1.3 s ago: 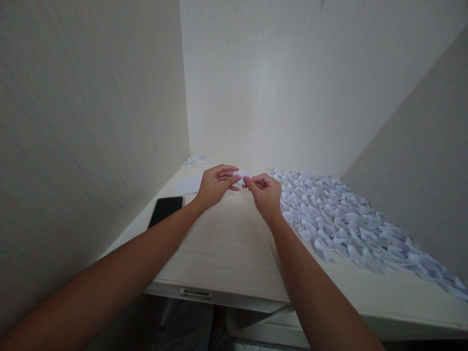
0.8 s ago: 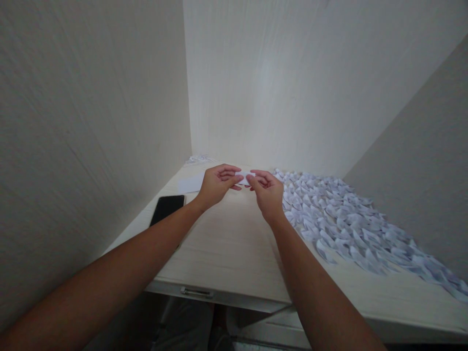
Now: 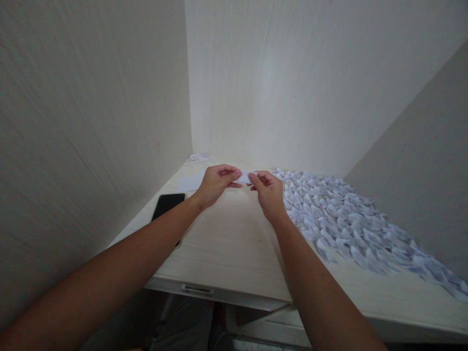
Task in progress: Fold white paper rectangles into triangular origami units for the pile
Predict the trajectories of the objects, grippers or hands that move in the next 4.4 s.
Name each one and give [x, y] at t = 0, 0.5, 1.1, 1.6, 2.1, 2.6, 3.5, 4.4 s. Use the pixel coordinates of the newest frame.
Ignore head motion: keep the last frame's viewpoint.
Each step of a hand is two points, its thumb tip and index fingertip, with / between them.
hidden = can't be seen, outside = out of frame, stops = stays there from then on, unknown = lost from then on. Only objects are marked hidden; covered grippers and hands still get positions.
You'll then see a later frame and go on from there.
left hand: [244, 173]/[239, 173] [244, 172]/[239, 173] [247, 176]/[242, 179] [252, 175]/[247, 179] [245, 170]/[242, 176] [240, 169]/[237, 179] [251, 180]/[250, 186] [251, 182]/[251, 188]

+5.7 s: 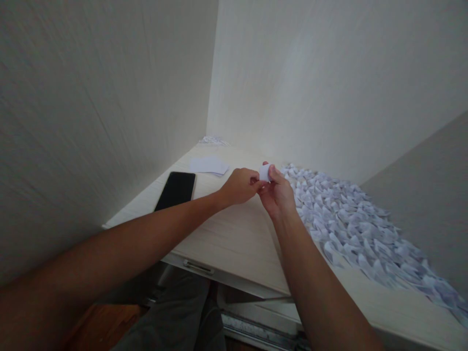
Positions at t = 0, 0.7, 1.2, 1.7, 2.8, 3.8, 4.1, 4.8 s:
small white paper rectangle: [265, 173] [265, 175] [261, 172] [262, 172] [252, 188] [248, 197] stops
left hand: [264, 183]/[257, 189] [264, 175]/[258, 191] [257, 168]/[263, 160] [259, 168]/[264, 160] [260, 176]/[250, 182] [244, 194]/[248, 193] [244, 195]/[249, 199] [245, 198]/[246, 201]
right hand: [269, 162]/[266, 166] [266, 163]/[264, 168] [271, 161]/[265, 165] [269, 162]/[265, 164] [260, 184]/[261, 181] [246, 202]/[247, 201] stops

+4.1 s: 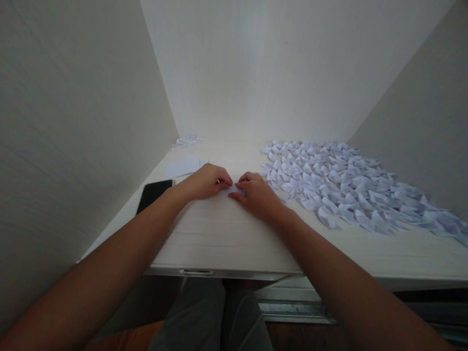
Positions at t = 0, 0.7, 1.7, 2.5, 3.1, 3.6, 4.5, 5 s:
small white paper rectangle: [233, 189] [234, 189] [232, 190] [232, 191] [227, 203] [232, 217] [228, 217] [228, 219]
left hand: [228, 186]/[233, 188] [230, 188]/[232, 191] [230, 188]/[232, 192] [225, 197]/[227, 197] [222, 208]/[227, 205] [221, 228]/[228, 222] [221, 225]/[227, 218] [221, 225]/[229, 218]
right hand: [229, 193]/[232, 189] [233, 193]/[233, 190] [234, 194]/[231, 193] [238, 193]/[236, 188] [232, 207]/[225, 195] [230, 208]/[235, 207] [236, 220]/[229, 216] [233, 220]/[228, 217]

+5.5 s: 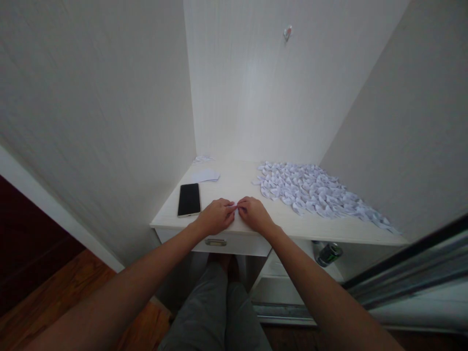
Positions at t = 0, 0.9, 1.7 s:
right hand: [240, 207]/[236, 208] [243, 221]/[242, 206] [237, 221]/[244, 204]

